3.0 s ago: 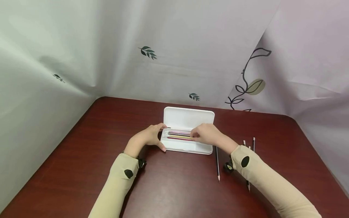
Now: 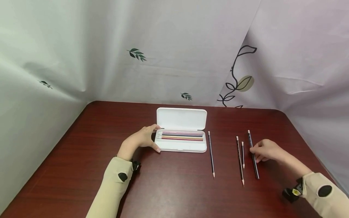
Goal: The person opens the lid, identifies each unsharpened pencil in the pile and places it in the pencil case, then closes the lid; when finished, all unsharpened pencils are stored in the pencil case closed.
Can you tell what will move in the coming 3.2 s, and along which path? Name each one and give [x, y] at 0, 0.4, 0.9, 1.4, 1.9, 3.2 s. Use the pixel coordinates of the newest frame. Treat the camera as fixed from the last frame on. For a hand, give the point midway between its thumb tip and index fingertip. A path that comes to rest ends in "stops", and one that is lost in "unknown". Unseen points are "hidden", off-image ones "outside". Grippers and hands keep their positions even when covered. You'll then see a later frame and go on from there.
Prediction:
gray-blue unsharpened pencil: [253, 154] [244, 134] [222, 118] [202, 119] [187, 128] [181, 140]
left hand: [157, 141] [157, 141] [157, 141] [157, 141] [157, 141] [153, 127]
right hand: [251, 154] [242, 134] [219, 120] [199, 122] [185, 130] [200, 111]

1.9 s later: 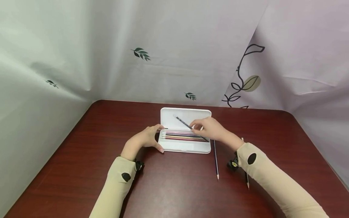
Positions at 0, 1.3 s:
gray-blue unsharpened pencil: [191, 128] [185, 140]
left hand: [161, 141] [156, 127]
right hand: [189, 130] [204, 111]

